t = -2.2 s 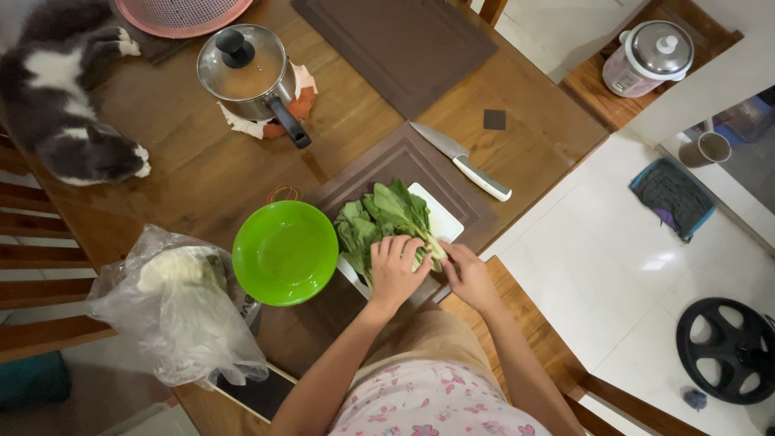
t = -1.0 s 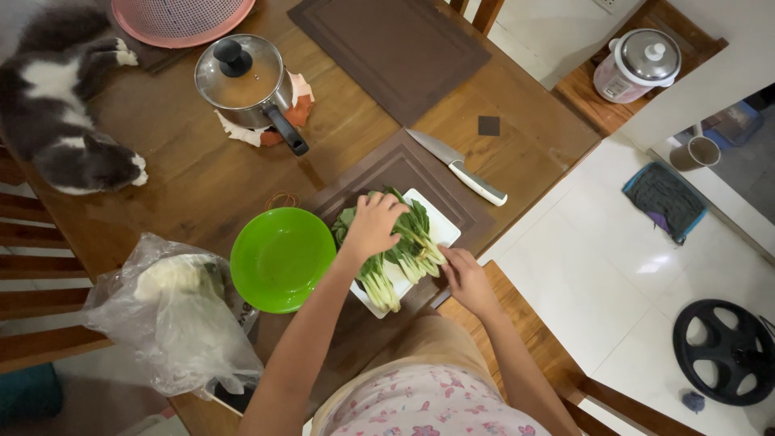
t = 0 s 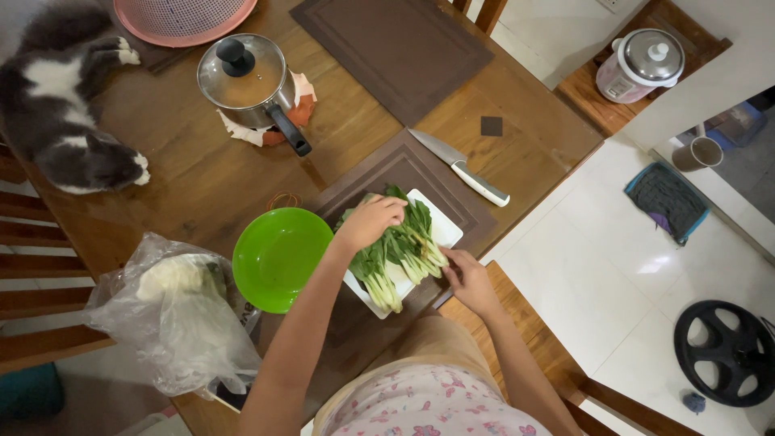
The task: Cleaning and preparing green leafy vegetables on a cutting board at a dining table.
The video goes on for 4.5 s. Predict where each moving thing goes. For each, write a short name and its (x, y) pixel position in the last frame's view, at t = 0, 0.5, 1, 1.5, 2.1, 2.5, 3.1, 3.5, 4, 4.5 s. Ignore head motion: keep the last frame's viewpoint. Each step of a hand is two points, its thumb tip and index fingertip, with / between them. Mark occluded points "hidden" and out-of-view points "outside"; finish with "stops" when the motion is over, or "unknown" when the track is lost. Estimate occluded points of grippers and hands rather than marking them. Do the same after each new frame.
clear plastic bag of vegetables: (178, 317) (178, 317) (178, 317) (178, 317) (178, 317) (186, 327) (155, 338) (147, 339) (163, 319) (151, 323)
wilted leaf with brownish stem: hidden (398, 225) (397, 228) (333, 245) (222, 291) (212, 324) (221, 336) (197, 316) (129, 349) (75, 368)
left hand: (399, 220)/(395, 222) (384, 215)/(384, 211) (383, 227)/(382, 225) (313, 251)/(308, 237) (185, 379)/(154, 384) (207, 376)/(184, 374) (150, 411)/(119, 366) (154, 412)/(110, 367) (130, 402)/(55, 378) (74, 380)/outside
right hand: (446, 268)/(441, 248) (442, 265)/(441, 244) (410, 214)/(402, 219) (342, 245)/(349, 242) (241, 282)/(235, 279) (231, 307)/(228, 303) (240, 325)/(243, 320) (193, 300)/(187, 304) (197, 291)/(171, 284) (189, 288)/(139, 297)

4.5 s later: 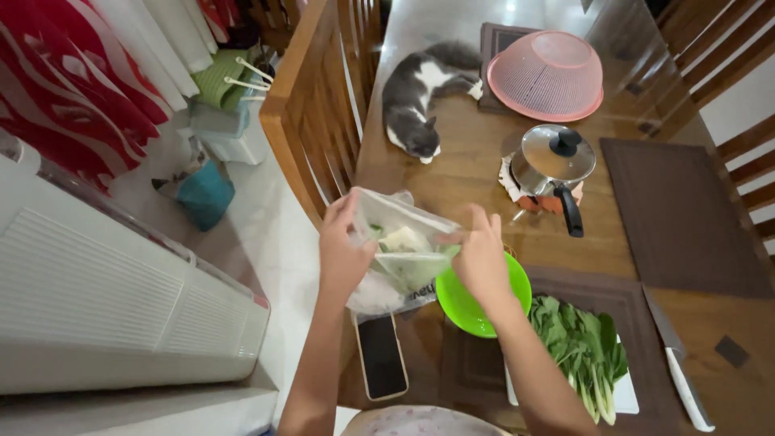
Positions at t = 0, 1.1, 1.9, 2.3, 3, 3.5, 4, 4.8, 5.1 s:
clear plastic bag of vegetables: (402, 246) (382, 251) stops
smaller bunch of bok choy: (557, 339) (557, 339) (555, 331) (553, 326) (567, 329) (591, 315) (562, 286) (573, 289) (573, 289)
larger bunch of bok choy: (596, 360) (596, 360) (586, 346) (595, 342) (615, 343) (624, 333) (651, 316) (584, 351) (588, 360)
left hand: (368, 239)/(355, 189) (384, 302)/(381, 280) (557, 385)/(525, 344) (538, 382)/(524, 336) (559, 377)/(530, 333) (587, 355)/(552, 316) (583, 310)/(555, 302) (528, 349)/(517, 335) (542, 355)/(538, 333)
right hand: (468, 250)/(441, 229) (471, 319)/(467, 314) (553, 381)/(615, 362) (581, 382)/(624, 354) (603, 388)/(643, 354) (616, 378)/(653, 343) (636, 359)/(669, 325) (619, 388)/(595, 327) (612, 397)/(611, 340)

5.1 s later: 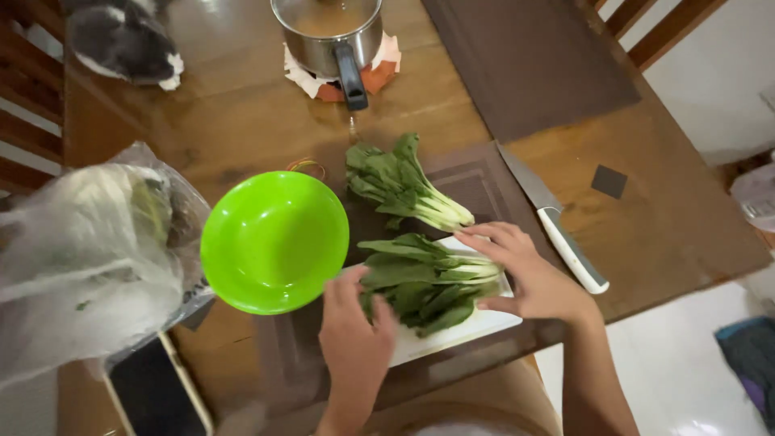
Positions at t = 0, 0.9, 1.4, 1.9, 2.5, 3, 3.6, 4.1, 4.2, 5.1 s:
white-handled kitchen knife: (550, 213) (550, 213) (550, 213) (550, 213) (550, 213) (550, 213) (546, 217) (535, 201) (537, 200) (496, 294)
larger bunch of bok choy: (430, 281) (439, 321) (439, 321) (430, 313) (408, 235) (418, 257) (422, 243) stops
small dark bok choy head: hidden (475, 380) (475, 380) (468, 375) (448, 332) (411, 328) (429, 308) (395, 301) (395, 301) (420, 318)
left hand: (376, 300)/(363, 272) (435, 336)/(420, 335) (432, 344)/(416, 344) (472, 369)/(453, 347) (438, 344)/(448, 332) (398, 355)/(405, 334) (457, 318)/(440, 294) (472, 258)/(458, 244) (468, 257)/(458, 242) (446, 345)/(434, 322)
right hand: (481, 311)/(455, 238) (511, 276)/(519, 269) (512, 315)/(517, 293) (485, 311)/(482, 279) (444, 266)/(441, 215) (459, 279)/(464, 237) (525, 275)/(535, 252) (548, 242)/(567, 232) (552, 245)/(569, 236) (536, 344)/(531, 323)

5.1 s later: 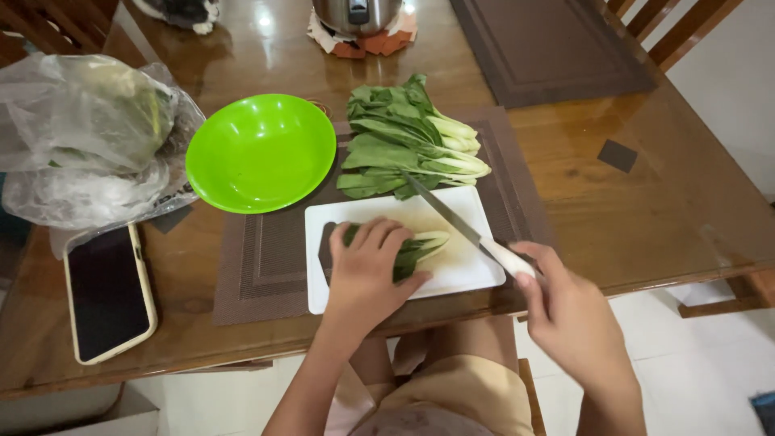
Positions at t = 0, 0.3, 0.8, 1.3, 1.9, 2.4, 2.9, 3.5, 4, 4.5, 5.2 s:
white-handled kitchen knife: (484, 243) (468, 260) (440, 261) (439, 267) (457, 255) (467, 239) (429, 239) (438, 226) (446, 226) stops
small dark bok choy head: (397, 252) (381, 251) (378, 259) (376, 259) (367, 249) (346, 251) (350, 252) (363, 258) stops
pale bok choy stem end: hidden hidden hidden (410, 235) (410, 235) (417, 231) (262, 258) stops
dark bok choy leaf with white stalk: hidden hidden hidden hidden hidden hidden hidden hidden hidden (371, 189) (355, 203)
left hand: (418, 269)/(407, 237) (407, 259)/(400, 237) (397, 258)/(387, 246) (395, 259)/(386, 250) (385, 254)/(379, 235) (423, 246)/(417, 223) (273, 260)/(264, 244) (355, 252)/(356, 236) (347, 233)/(356, 228) (340, 222)/(310, 195) (345, 229)/(299, 192)
right hand: (517, 272)/(514, 254) (500, 296)/(480, 255) (472, 304)/(447, 256) (471, 310)/(443, 257) (494, 283)/(475, 251) (500, 274)/(484, 242) (468, 269)/(455, 239) (478, 253)/(461, 225) (421, 238)/(407, 214) (404, 228)/(403, 221) (384, 244)/(383, 236)

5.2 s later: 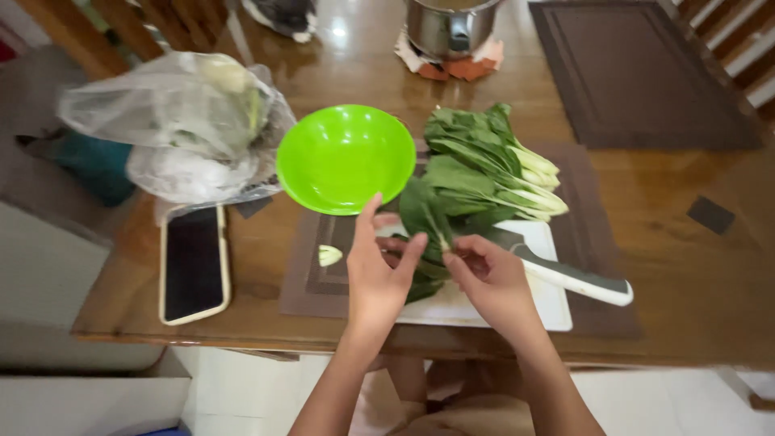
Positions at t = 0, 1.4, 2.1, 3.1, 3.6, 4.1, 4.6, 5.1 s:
dark bok choy leaf with white stalk: (425, 216) (336, 191) (319, 188) stops
narrow green bok choy leaf: hidden hidden hidden hidden (465, 235) (469, 229) (439, 218) (435, 219)
left hand: (417, 240)/(379, 197) (333, 255)/(304, 235) (342, 273)/(321, 248) (444, 250)/(434, 241) (414, 238)/(400, 217) (426, 242)/(420, 233) (441, 244)/(440, 242) (425, 239)/(444, 247)
right hand: (448, 261)/(447, 253) (392, 231)/(379, 212) (465, 255)/(449, 234) (449, 269)/(455, 246) (475, 258)/(466, 253) (470, 253)/(461, 237) (451, 261)/(447, 246) (462, 250)/(464, 232)

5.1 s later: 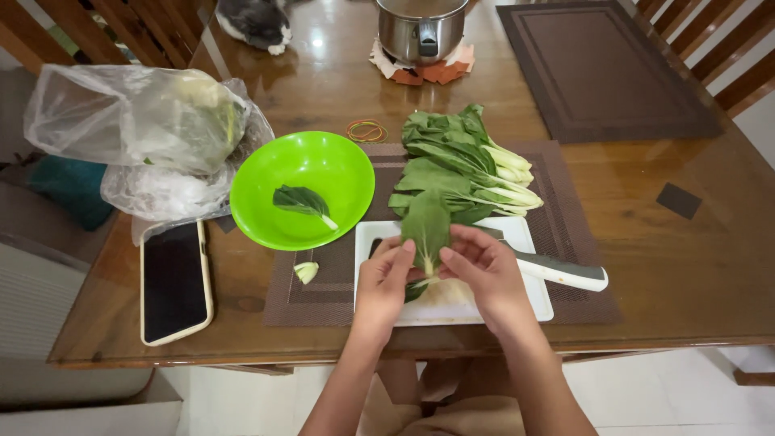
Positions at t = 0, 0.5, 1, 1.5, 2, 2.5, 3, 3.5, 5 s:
broad light green bok choy leaf: (426, 226) (389, 222) (294, 211) (288, 221) stops
narrow green bok choy leaf: (418, 224) (414, 225) (355, 211) (329, 213) stops
tiny green leaf: hidden hidden hidden (401, 264) (414, 253) (413, 244) (351, 213) hidden hidden
dark oval bok choy leaf: (414, 289) (414, 289) (414, 289) (414, 289) (414, 289) (414, 289) (414, 289) (423, 292) (382, 229)
left hand: (410, 245)/(429, 251) (398, 256)/(383, 244) (313, 232)/(299, 217) (350, 251)/(344, 235) (378, 272)/(378, 262) (385, 279)/(385, 279) (336, 248)/(334, 241) (406, 317)/(401, 295) (391, 258)/(384, 256)
right hand: (447, 254)/(447, 235) (424, 247)/(423, 228) (364, 232)/(369, 207) (416, 259)/(414, 242) (422, 259)/(422, 246) (425, 249)/(422, 243) (364, 228)/(365, 207) (445, 287)/(431, 273) (443, 261)/(431, 251)

